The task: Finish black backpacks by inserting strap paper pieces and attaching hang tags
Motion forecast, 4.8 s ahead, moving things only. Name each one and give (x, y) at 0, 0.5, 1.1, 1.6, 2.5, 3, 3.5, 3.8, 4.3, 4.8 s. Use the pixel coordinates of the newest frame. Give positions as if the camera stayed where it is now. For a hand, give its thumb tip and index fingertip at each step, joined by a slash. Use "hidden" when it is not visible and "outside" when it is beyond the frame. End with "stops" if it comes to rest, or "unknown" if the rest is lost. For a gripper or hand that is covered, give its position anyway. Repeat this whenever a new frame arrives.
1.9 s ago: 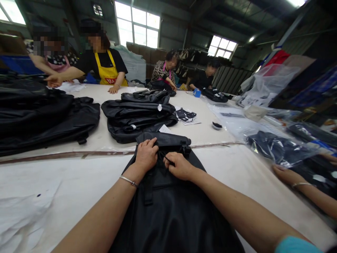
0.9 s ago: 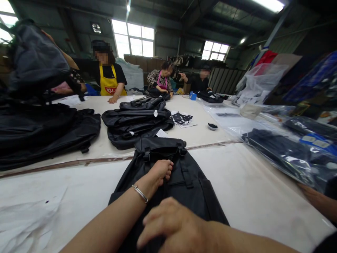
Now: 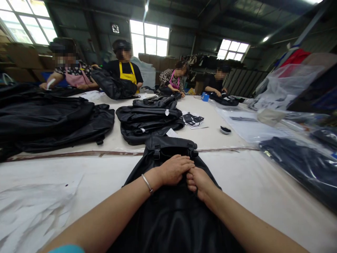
left hand: (181, 174)/(195, 166) (187, 171)/(192, 169) (184, 163)/(186, 162) (179, 165)/(180, 168) (181, 170)/(181, 178) (180, 175)/(179, 185) (176, 174)/(185, 168) (165, 165)/(169, 164) (171, 169)/(174, 168) (173, 159)/(172, 165)
right hand: (186, 168)/(187, 170) (189, 171)/(189, 174) (195, 182)/(195, 189) (189, 185)/(185, 189) (176, 162)/(176, 165) (173, 161)/(174, 162) (183, 190)/(179, 196) (200, 200)/(192, 206) (189, 149)/(182, 144) (173, 168)/(174, 170)

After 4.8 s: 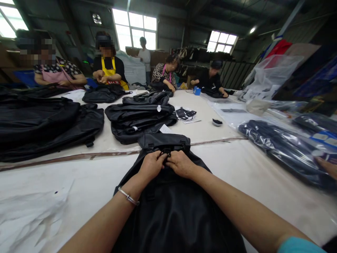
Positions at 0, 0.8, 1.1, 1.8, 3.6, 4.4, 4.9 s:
left hand: (166, 155)/(166, 161) (163, 160)/(164, 156) (161, 155)/(160, 155) (172, 143)/(169, 149) (162, 158)/(165, 156) (161, 159)/(162, 159) (157, 160)/(163, 153)
right hand: (167, 164)/(168, 166) (169, 154)/(168, 151) (169, 150)/(167, 149) (168, 153)/(165, 155) unknown

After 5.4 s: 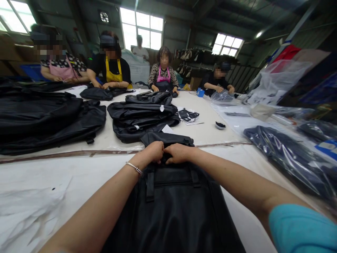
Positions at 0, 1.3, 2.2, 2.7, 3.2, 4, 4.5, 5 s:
black backpack with buckled flap: (174, 197) (167, 198) (175, 196) (176, 195) (170, 195) (168, 193) (169, 194) (173, 193)
left hand: (163, 154)/(164, 151) (138, 150)/(140, 150) (165, 153)/(165, 153) (162, 148)/(163, 150) (149, 153)/(150, 151) (148, 151)/(147, 154) (145, 153)/(147, 157) (160, 151)/(162, 148)
right hand: (168, 163)/(164, 154) (160, 165)/(167, 162) (177, 154)/(178, 156) (173, 159)/(173, 157) (161, 171)/(161, 156) (157, 160)/(156, 152) (176, 157)/(170, 153) (189, 152)/(185, 151)

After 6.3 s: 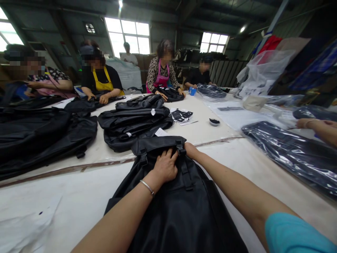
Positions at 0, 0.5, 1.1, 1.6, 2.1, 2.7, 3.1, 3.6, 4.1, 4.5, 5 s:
black backpack with buckled flap: (170, 199) (170, 201) (168, 202) (168, 202) (168, 204) (167, 204) (167, 203) (168, 203) (167, 202) (167, 207) (173, 203)
left hand: (175, 166)/(179, 150) (176, 165)/(176, 154) (162, 167)/(163, 166) (140, 166)/(139, 168) (133, 161)/(134, 168) (144, 159)/(143, 160) (139, 155)/(141, 156) (138, 157)/(141, 155) (140, 160)/(137, 160) (150, 161)/(150, 157) (179, 148)/(184, 143)
right hand: (180, 150)/(180, 151) (183, 146)/(182, 148) (181, 152)/(182, 152) (184, 152)/(185, 151) (185, 154)/(184, 152) (184, 153)/(183, 151) (184, 153)/(183, 151) (183, 149)/(183, 148) (185, 154)/(184, 151) (185, 182)/(184, 169) (185, 179)/(187, 175)

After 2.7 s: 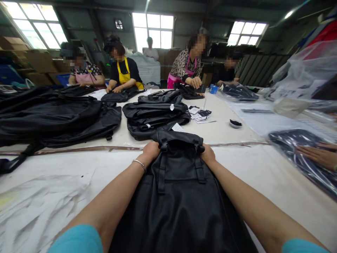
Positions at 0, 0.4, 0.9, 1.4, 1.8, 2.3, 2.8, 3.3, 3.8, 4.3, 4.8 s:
black backpack with buckled flap: (178, 193) (178, 191) (179, 191) (179, 191) (180, 193) (185, 192) (185, 194) (185, 198) (187, 199) (181, 202) (177, 199)
left hand: (160, 149)/(160, 150) (156, 144)/(158, 146) (157, 146)/(159, 145) (157, 149)/(154, 148) (168, 150)/(168, 146) (196, 143)/(200, 140) (190, 143)/(191, 143) (191, 144)/(191, 145) (191, 146)/(192, 146) (186, 151)/(188, 146) (151, 148)/(159, 139)
right hand: (199, 149)/(198, 148) (198, 150)/(198, 148) (198, 145)/(198, 145) (200, 150)/(200, 148) (199, 176)/(199, 164) (199, 173)/(202, 169) (224, 204)/(225, 211) (235, 236)/(233, 249) outside outside (155, 205)/(157, 183)

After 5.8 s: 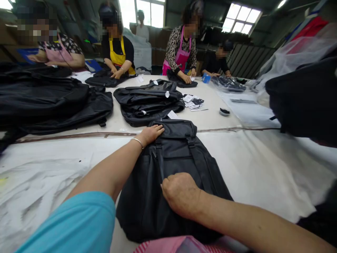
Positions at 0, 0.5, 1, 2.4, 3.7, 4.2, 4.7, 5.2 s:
black backpack with buckled flap: (175, 172) (176, 172) (174, 174) (183, 180) (183, 186) (177, 180) (215, 87) (217, 163)
left hand: (157, 133)/(164, 130) (157, 134)/(164, 131) (155, 133)/(158, 129) outside/(189, 222) (158, 242)/(173, 222) outside (125, 248)/(138, 236) (138, 193)/(143, 184)
right hand: (164, 194)/(165, 193) (160, 214)/(162, 217) (176, 179)/(178, 179) (205, 236)/(190, 208) outside/(179, 230) (224, 193)/(206, 175) (283, 44)/(284, 20) (260, 180)/(250, 171)

